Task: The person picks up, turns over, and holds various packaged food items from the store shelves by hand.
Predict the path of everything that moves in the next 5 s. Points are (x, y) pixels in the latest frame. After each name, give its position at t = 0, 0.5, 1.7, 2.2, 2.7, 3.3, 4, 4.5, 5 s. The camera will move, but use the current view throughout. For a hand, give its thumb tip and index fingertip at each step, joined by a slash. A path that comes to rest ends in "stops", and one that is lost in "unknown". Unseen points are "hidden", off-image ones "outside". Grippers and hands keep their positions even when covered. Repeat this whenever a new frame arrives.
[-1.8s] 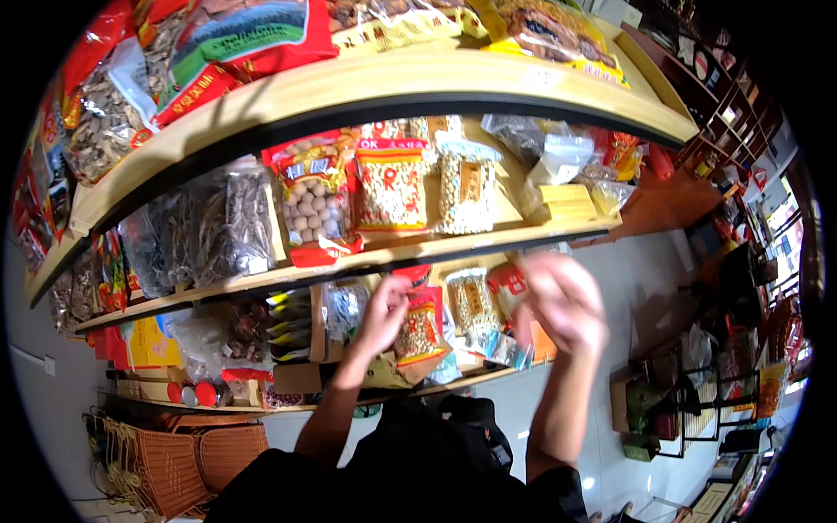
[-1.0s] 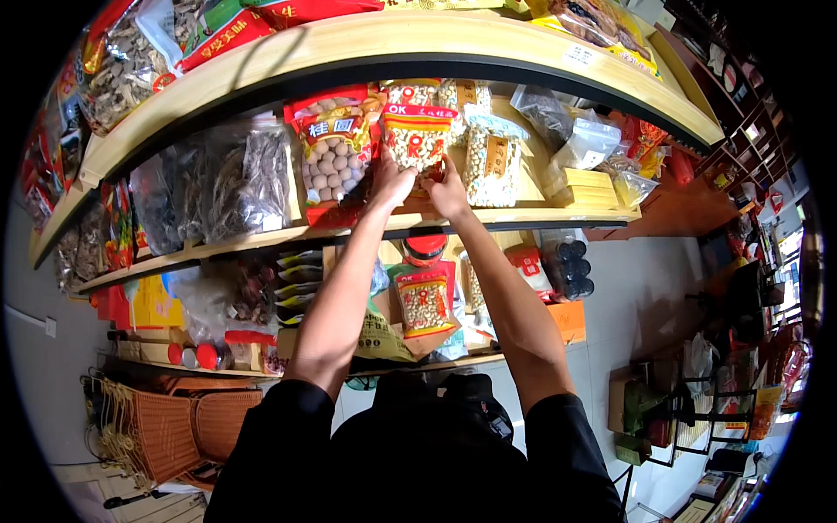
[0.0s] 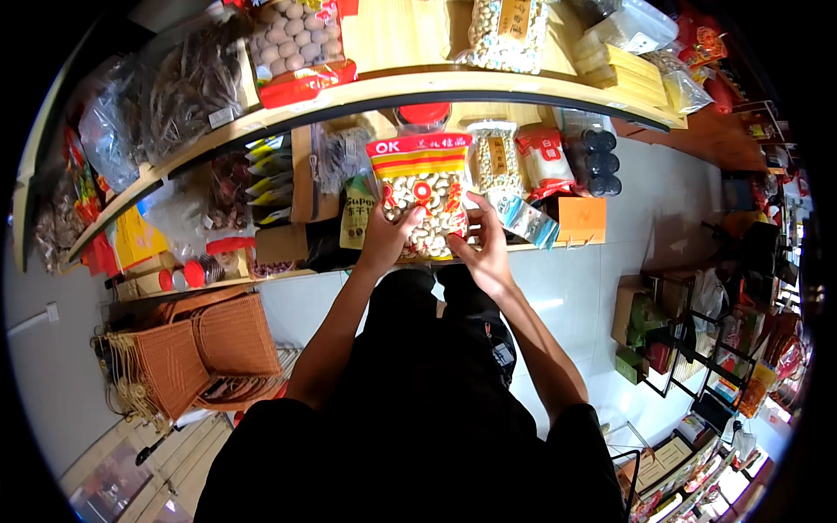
red and yellow OK bag of seeds: (422, 196) (418, 198) (423, 179) stops
clear bag of lotus seeds with orange label: (507, 26) (507, 26) (507, 26) (507, 26) (507, 26) (507, 26) (511, 20) (543, 21) (551, 191)
left hand: (419, 207)/(412, 190) (415, 207)/(403, 195) (412, 195)/(408, 193) (398, 247)/(400, 243) outside outside (491, 42)/(463, 28) (517, 50)/(490, 26) (533, 224)/(506, 191)
right hand: (447, 239)/(464, 199) (436, 222)/(447, 201) (466, 209)/(476, 201) (510, 256)/(517, 251) (501, 235)/(507, 225) (511, 235)/(514, 225) (529, 68)/(552, 51) (552, 75)/(580, 45) (556, 240)/(571, 205)

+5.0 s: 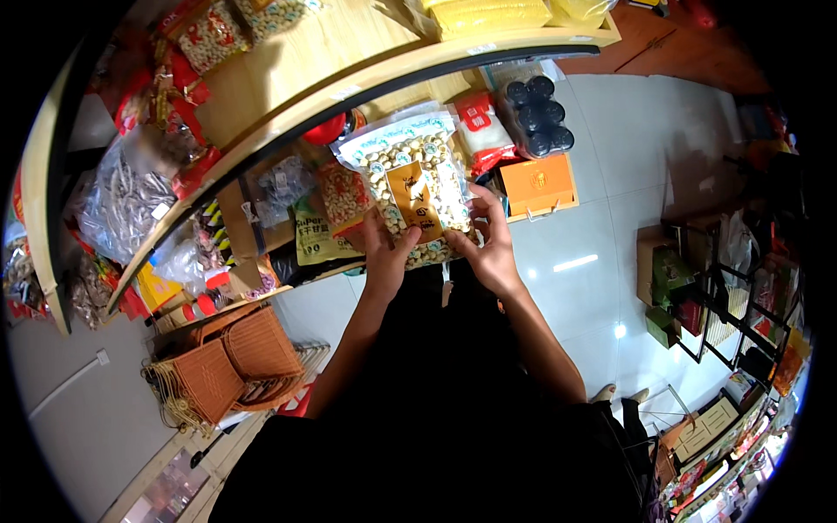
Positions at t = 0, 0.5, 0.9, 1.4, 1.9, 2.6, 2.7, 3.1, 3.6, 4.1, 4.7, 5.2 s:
clear bag of lotus seeds with orange label: (412, 190) (420, 174) (427, 141) (419, 143) stops
left hand: (416, 226)/(389, 196) (417, 184)/(396, 178) (425, 147)/(407, 146) (443, 227)/(440, 212) outside outside outside outside outside outside outside outside
right hand: (448, 236)/(466, 190) (436, 190)/(447, 180) (438, 160)/(454, 142) (524, 234)/(520, 221) unknown

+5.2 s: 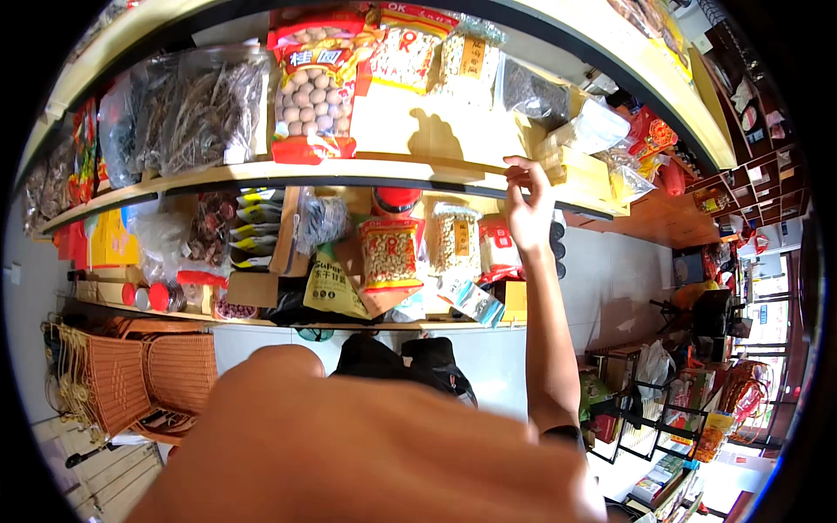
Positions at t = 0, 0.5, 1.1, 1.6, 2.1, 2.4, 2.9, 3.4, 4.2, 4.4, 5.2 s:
clear bag of lotus seeds with orange label: (468, 63) (468, 63) (471, 77) (474, 106) (469, 132) (471, 144) (475, 264) (415, 310) (425, 314) (434, 310) (449, 240)
left hand: outside (444, 126)/(436, 98) (450, 109)/(439, 96) (441, 117)/(436, 117) (463, 130)/(467, 140) (466, 140)/(469, 151) (440, 308)/(448, 264) (406, 335)/(412, 321) (422, 326)/(426, 325) (439, 316)/(434, 314) (458, 246)/(441, 246)
right hand: (517, 186)/(512, 165) (468, 156)/(482, 139) (473, 150)/(491, 133) (481, 151)/(495, 135) (499, 163)/(501, 146) (517, 180)/(507, 174) (465, 309)/(477, 281) (417, 355)/(435, 314) (433, 342)/(439, 333) (447, 332)/(451, 328) (468, 254)/(475, 253)

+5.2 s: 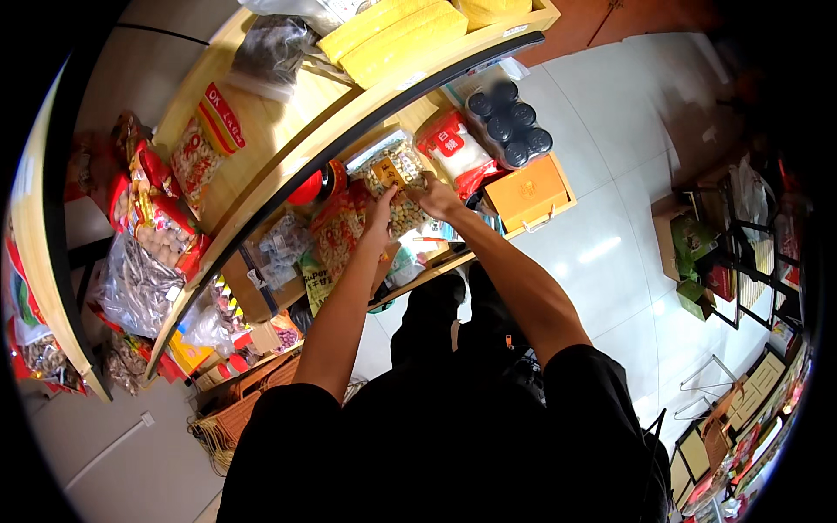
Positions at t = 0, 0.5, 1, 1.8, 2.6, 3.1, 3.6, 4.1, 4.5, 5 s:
red and yellow OK bag of seeds: (203, 148) (203, 148) (203, 148) (203, 148) (203, 147) (224, 125) (217, 132) (276, 281) (316, 320) (304, 320)
left hand: (395, 188)/(389, 192) (387, 183)/(376, 184) (380, 202)/(355, 199) (359, 255)/(360, 241) (202, 161)/(189, 137) (201, 136)/(187, 127) (195, 158)/(202, 150) (310, 293)/(308, 264) (342, 321)/(356, 304) (342, 321)/(341, 293)
right hand: (402, 196)/(424, 177) (398, 189)/(418, 168) (434, 210)/(441, 195) (468, 227)/(466, 216) (226, 180)/(230, 178) (232, 154)/(251, 153) (236, 166)/(249, 123) (315, 285)/(325, 245) (352, 307)/(368, 278) (362, 313)/(364, 275)

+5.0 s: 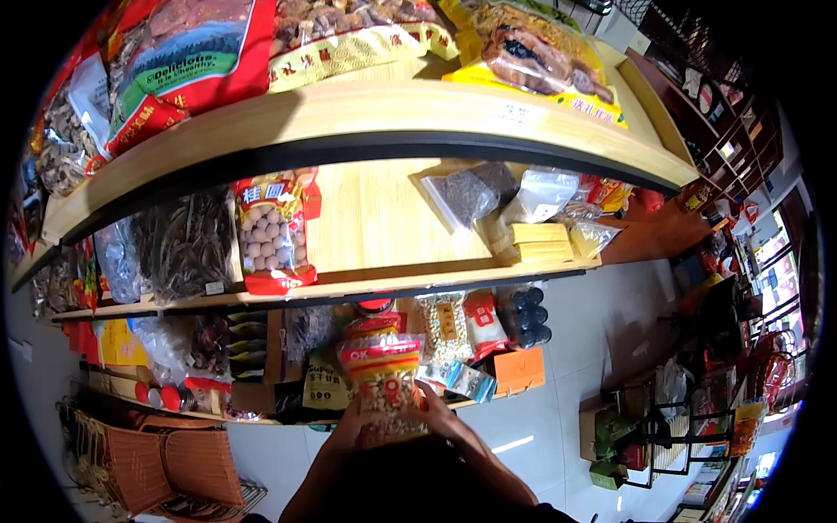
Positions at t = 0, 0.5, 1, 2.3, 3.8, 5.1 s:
red and yellow OK bag of seeds: (386, 390) (382, 399) (380, 351) (378, 348) (410, 352) (410, 352)
left hand: (383, 409)/(383, 387) (379, 405)/(376, 396) (376, 356)/(367, 349) (367, 366)/(361, 361) (642, 479)/(657, 471) (502, 252)/(481, 210)
right hand: (402, 409)/(410, 381) (393, 410)/(397, 400) (388, 365)/(394, 359) (406, 367)/(415, 356) (453, 398)/(449, 396) (543, 268)/(556, 247)

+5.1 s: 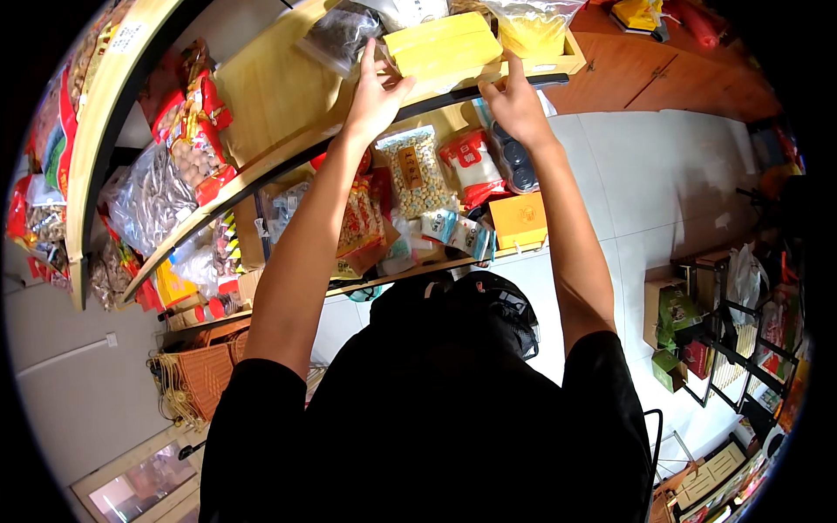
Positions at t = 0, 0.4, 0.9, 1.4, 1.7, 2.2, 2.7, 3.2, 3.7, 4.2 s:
yellow block in clear wrapper: (442, 44) (428, 57) (398, 65) (437, 134) (425, 174) (478, 206) (502, 230) (429, 202) (423, 246) (421, 253)
left hand: (413, 77)/(370, 42) (392, 82)/(373, 58) (342, 64)/(325, 42) (400, 150)/(398, 119) (387, 152)/(433, 154) (400, 188)/(455, 185) (477, 228)/(478, 179) (400, 220)/(375, 150) (395, 262)/(378, 207) (333, 216)/(372, 193)
right hand: (485, 84)/(507, 54) (475, 84)/(483, 53) (434, 80)/(448, 50) (473, 86)/(459, 94) (451, 125)/(442, 91) (486, 161)/(514, 124) (522, 175)/(532, 145) (460, 259)/(467, 188) (463, 267)/(487, 199) (504, 252)/(497, 208)

